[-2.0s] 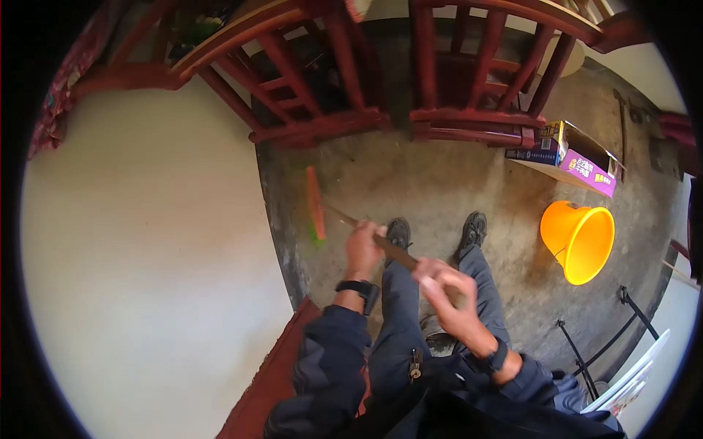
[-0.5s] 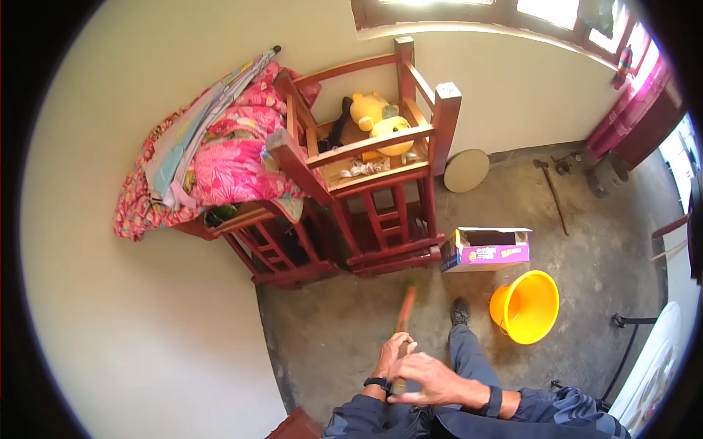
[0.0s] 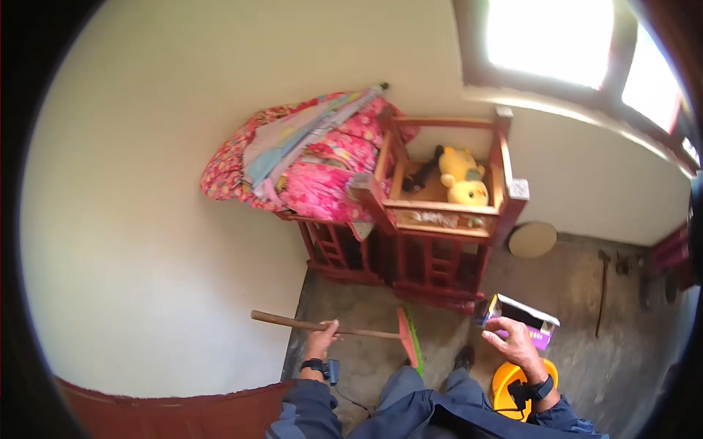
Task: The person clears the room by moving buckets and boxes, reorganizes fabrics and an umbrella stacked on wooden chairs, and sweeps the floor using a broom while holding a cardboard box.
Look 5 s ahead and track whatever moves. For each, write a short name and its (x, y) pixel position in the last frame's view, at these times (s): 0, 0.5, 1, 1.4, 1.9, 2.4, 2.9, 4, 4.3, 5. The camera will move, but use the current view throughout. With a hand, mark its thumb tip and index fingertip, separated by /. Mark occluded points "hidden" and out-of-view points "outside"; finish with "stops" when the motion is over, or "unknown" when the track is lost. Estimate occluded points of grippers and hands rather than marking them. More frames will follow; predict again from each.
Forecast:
broom with green bristles and wooden handle: (354, 331) (335, 298) stops
pink floral quilt: (308, 176) (308, 176) (299, 170) (286, 158) (233, 64) (264, 112) (342, 15) (385, 140) (383, 144) (400, 136)
folded pastel umbrella: (299, 137) (299, 137) (295, 144) (284, 141) (312, 69) (336, 66) outside (442, 154) (439, 154) (446, 154)
fruit-print plastic sheet: hidden hidden hidden hidden (229, 151) (229, 151) (229, 151) (287, 156) (282, 155) (220, 32)
left hand: (335, 323)/(336, 325) (251, 251)/(264, 248) (232, 181)/(244, 179) (207, 150)/(217, 142) (158, 38)/(167, 30) (126, 33)/(133, 24) unknown
right hand: (485, 336)/(489, 325) (367, 216)/(376, 196) (302, 150)/(295, 112) (289, 135)/(288, 114) (291, 56)/(303, 38) outside unknown

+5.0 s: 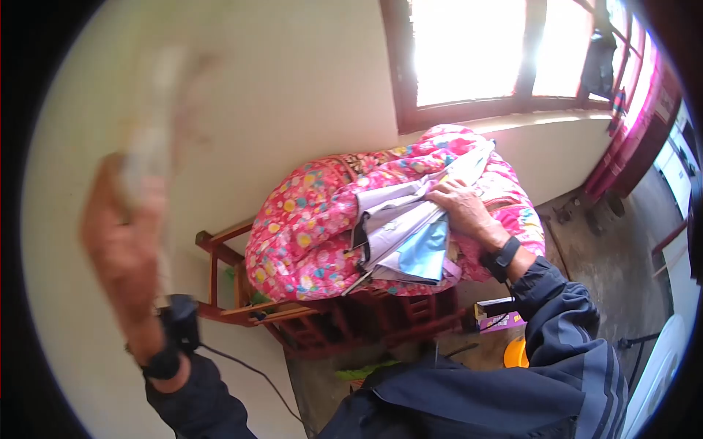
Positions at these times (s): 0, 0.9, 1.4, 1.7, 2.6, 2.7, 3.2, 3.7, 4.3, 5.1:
broom with green bristles and wooden handle: (345, 379) (345, 379) (345, 379) (345, 379) (378, 398) (379, 396) (360, 412) (361, 421) (374, 424) (369, 423)
pink floral quilt: (357, 214) (393, 282) stops
folded pastel umbrella: (415, 222) (413, 257) (411, 279) stops
fruit-print plastic sheet: (154, 143) (368, 223) (391, 208) stops
left hand: (147, 187)/(143, 153) (403, 288)/(393, 261) (313, 378)/(312, 375) (327, 416)/(327, 415) (389, 416)/(383, 418) (388, 415)/(385, 417) outside outside outside outside
right hand: (440, 207)/(430, 197) (438, 304)/(435, 292) (396, 376)/(395, 364) (386, 372)/(383, 362) (420, 386)/(418, 382) (417, 385)/(416, 381) (399, 399)/(401, 397) (343, 330)/(330, 319) (346, 331)/(336, 326) (341, 329)/(328, 324)

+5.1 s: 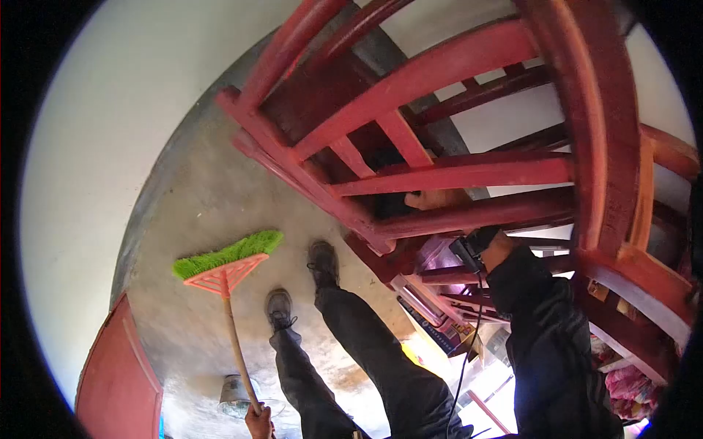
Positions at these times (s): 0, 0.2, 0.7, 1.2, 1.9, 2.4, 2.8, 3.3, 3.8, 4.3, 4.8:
broom with green bristles and wooden handle: (232, 327) (231, 324) (225, 333) (232, 378) (202, 375) (215, 385) outside outside outside outside outside
bundle of dark cloth items: (393, 192) (410, 211) (462, 330) hidden (678, 140) (652, 151) stops
left hand: (267, 409)/(263, 406) (265, 409)/(261, 406) (251, 418)/(250, 418) outside outside outside outside (387, 427)/(380, 421) (392, 435)/(387, 436) outside outside
right hand: (408, 197)/(404, 159) (435, 229)/(425, 198) (510, 374)/(517, 335) unknown

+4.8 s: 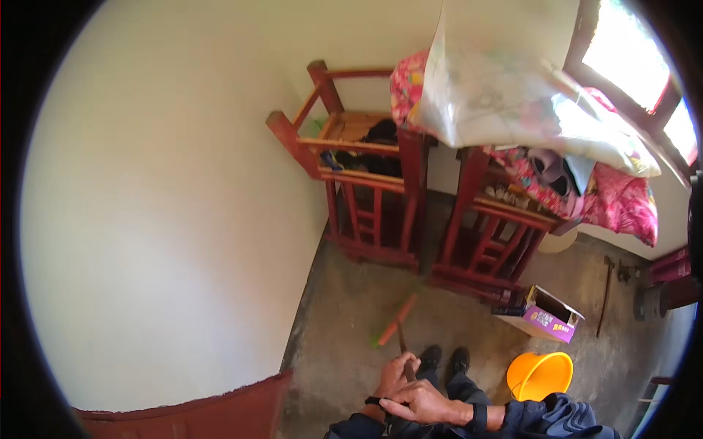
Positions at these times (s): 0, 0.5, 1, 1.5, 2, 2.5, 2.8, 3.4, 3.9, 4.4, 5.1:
broom with green bristles and wooden handle: (401, 338) (407, 373) (454, 412) (490, 398) (486, 408) (471, 395) (415, 372) (400, 422) (366, 411) (425, 423) outside
orange plastic bucket: (539, 376) (539, 376) (539, 376) (539, 376) (539, 376) (534, 382) (529, 380) (452, 349) (366, 315) (348, 314) (346, 325)
purple cardboard box: (542, 315) (542, 315) (542, 315) (542, 315) (542, 315) (542, 315) (542, 315) (542, 315) (542, 315) (542, 315) (533, 339)
left hand: (419, 361)/(412, 360) (429, 375)/(422, 376) (477, 415)/(471, 402) (474, 423)/(472, 413) (486, 430)/(485, 426) (472, 428)/(473, 431) (414, 401)/(416, 406) outside outside outside outside
right hand: (383, 405)/(395, 407) (405, 423)/(421, 423) outside outside (576, 389)/(575, 390) (555, 389)/(555, 388) (552, 392)/(551, 390) (493, 359)/(492, 359) (399, 318)/(399, 317) (378, 316)/(374, 316) (523, 380)/(526, 378)

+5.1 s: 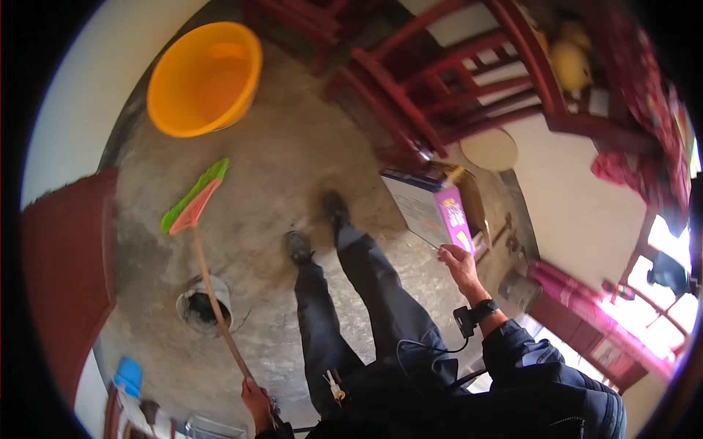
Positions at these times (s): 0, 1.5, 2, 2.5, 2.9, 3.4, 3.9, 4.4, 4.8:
broom with green bristles and wooden handle: (209, 285) (451, 220) (488, 197) (498, 197) (550, 193) (588, 187) (567, 146) (512, 129) (461, 67)
purple cardboard box: (437, 211) (459, 282) (453, 263) (453, 248) stops
left hand: (247, 378)/(257, 381) (418, 302)/(413, 303) (489, 267)/(488, 265) (511, 252)/(507, 250) (567, 214)/(547, 207) (570, 193)/(569, 186) (546, 145)/(541, 139) (520, 156)/(518, 157) (462, 79)/(463, 85)
right hand: (441, 250)/(440, 249) (497, 293)/(497, 292) (498, 273)/(496, 273) (508, 259)/(505, 259) (580, 238)/(581, 214) (617, 213)/(609, 210) (595, 203)/(590, 199) (541, 201)/(537, 192) (512, 195)/(507, 191)

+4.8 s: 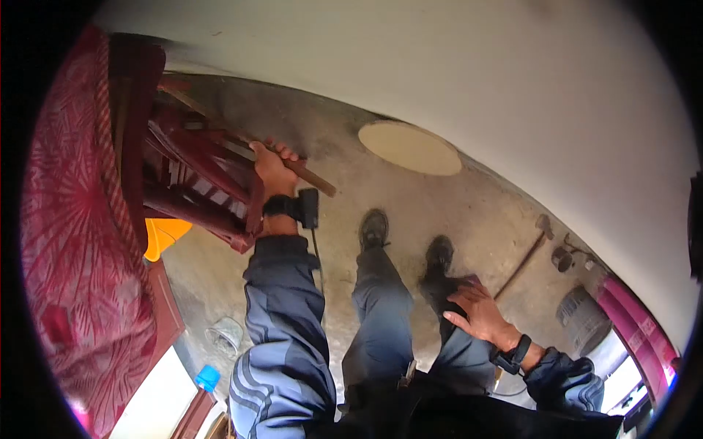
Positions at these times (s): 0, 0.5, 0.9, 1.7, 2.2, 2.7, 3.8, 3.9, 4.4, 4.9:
broom with green bristles and wooden handle: (225, 136) (339, 214) (272, 208) (278, 190) (214, 131) (349, 196) outside (381, 234) (381, 230) (399, 398)
left hand: (253, 141)/(273, 139) (383, 291)/(410, 296) (312, 232)/(332, 246) (300, 192)/(310, 204) (257, 145)/(258, 142) (429, 268)/(423, 261) (376, 216)/(360, 180) (368, 187)/(357, 169) (376, 216)/(379, 210) (380, 341)/(381, 334)
right hand: (448, 317)/(453, 299) (438, 344)/(439, 318) (369, 319)/(370, 288) (396, 320)/(396, 286) (288, 178)/(289, 170) (459, 334)/(461, 312) unknown

